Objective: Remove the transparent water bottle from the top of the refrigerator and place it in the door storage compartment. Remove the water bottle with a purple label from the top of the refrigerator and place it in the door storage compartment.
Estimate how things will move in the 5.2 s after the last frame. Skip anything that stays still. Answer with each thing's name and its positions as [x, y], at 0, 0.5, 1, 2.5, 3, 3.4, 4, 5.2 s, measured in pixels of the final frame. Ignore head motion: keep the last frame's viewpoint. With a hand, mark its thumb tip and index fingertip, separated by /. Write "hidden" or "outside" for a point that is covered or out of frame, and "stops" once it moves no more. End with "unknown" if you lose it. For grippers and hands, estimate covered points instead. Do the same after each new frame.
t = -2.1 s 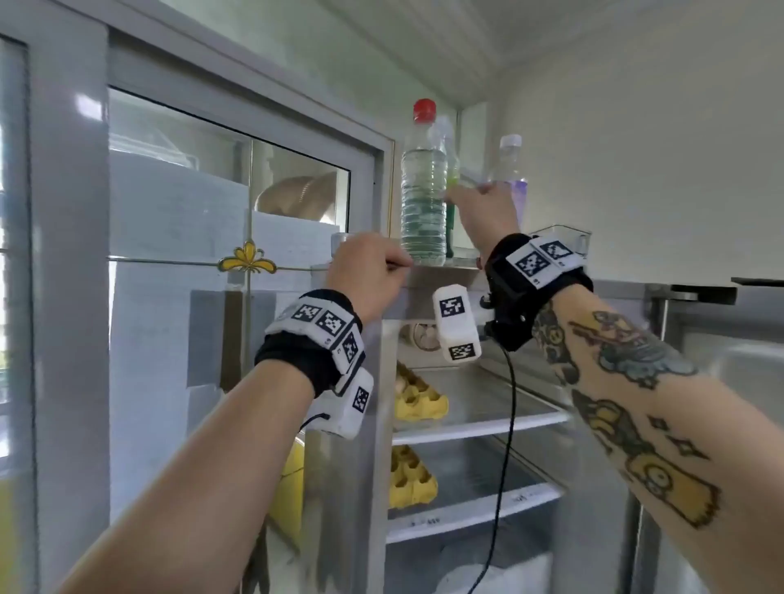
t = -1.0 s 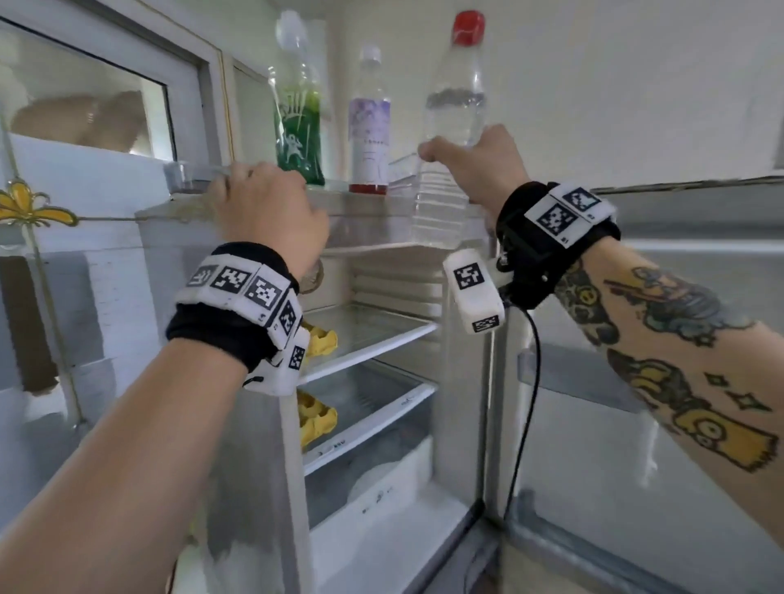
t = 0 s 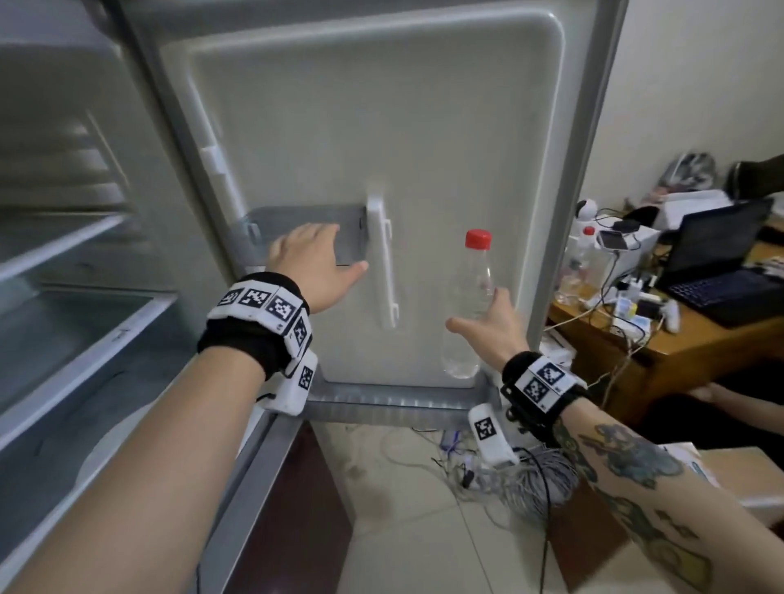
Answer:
clear water bottle with red cap: [468, 307] [464, 354] [474, 378] hidden hidden hidden hidden hidden
bottle with purple label: outside outside outside outside outside outside outside [411, 306]
left hand: [363, 258]/[334, 223] [366, 274]/[345, 236] [370, 281]/[344, 239] outside unknown
right hand: [448, 322]/[478, 297] [446, 371]/[475, 354] [462, 392]/[486, 366] outside outside outside unknown

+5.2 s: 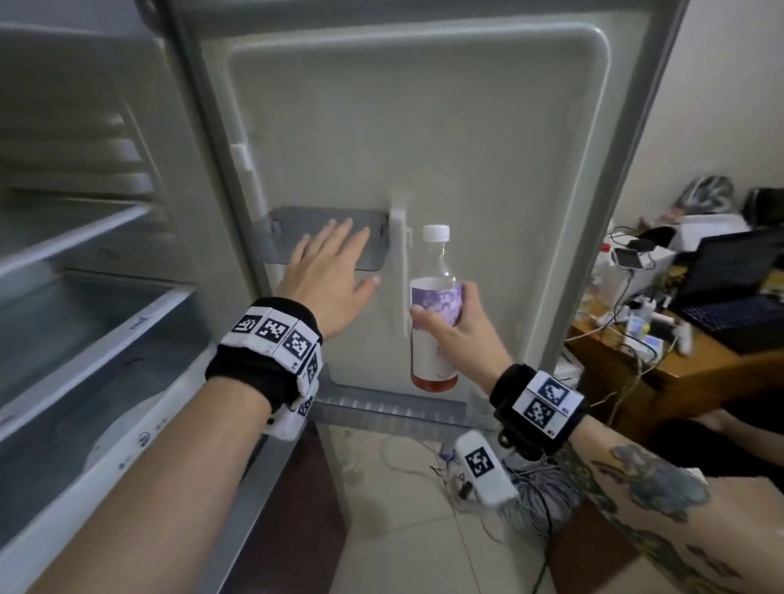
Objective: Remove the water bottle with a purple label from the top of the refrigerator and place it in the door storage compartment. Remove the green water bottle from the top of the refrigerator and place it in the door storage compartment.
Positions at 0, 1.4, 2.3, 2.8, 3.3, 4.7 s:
bottle with purple label: [435, 312] [440, 389] hidden hidden hidden [442, 408]
left hand: [376, 269]/[365, 221] [376, 299]/[378, 230] [261, 223]/[249, 175] unknown
right hand: [411, 308]/[436, 296] [443, 377]/[438, 352] [367, 274]/[369, 246] unknown

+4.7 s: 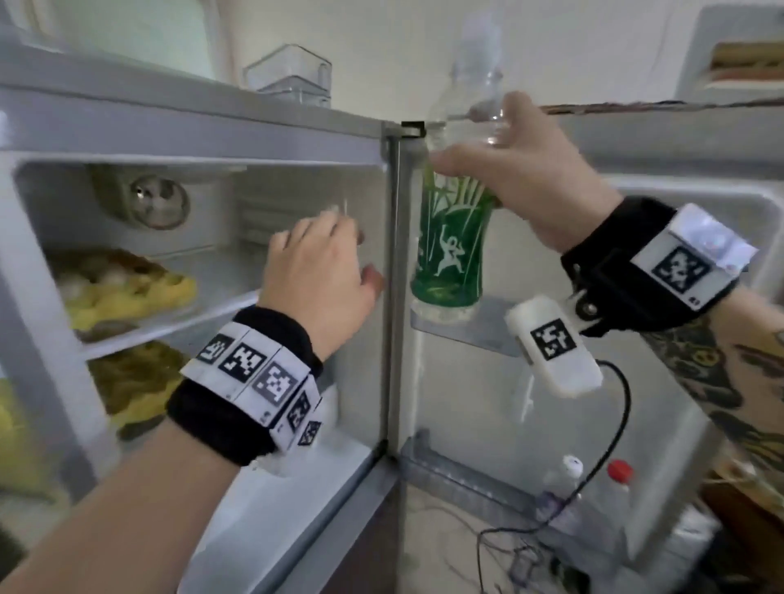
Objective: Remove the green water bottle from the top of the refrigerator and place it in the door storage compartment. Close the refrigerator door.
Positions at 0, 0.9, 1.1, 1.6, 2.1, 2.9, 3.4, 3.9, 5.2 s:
green bottle with white cap: [459, 184] [535, 435] [536, 446] [532, 466] [530, 470] [535, 497] [535, 497] hidden hidden
refrigerator door: [576, 312] [576, 312] [576, 312] [576, 312] [576, 312] [576, 312] [563, 346] [611, 377] [313, 360]
left hand: [369, 264]/[357, 240] [503, 366]/[500, 321] [499, 369]/[499, 322] [497, 371]/[498, 325] [497, 372]/[498, 324] [486, 381]/[484, 328] [563, 479]/[566, 422] outside outside/[177, 489]
right hand: [427, 152]/[464, 111] [508, 447]/[534, 414] [511, 452]/[536, 415] [512, 474]/[542, 449] [516, 477]/[543, 451] [683, 451]/outside [657, 474]/[765, 479] [658, 593]/[660, 562] outside/[165, 592]

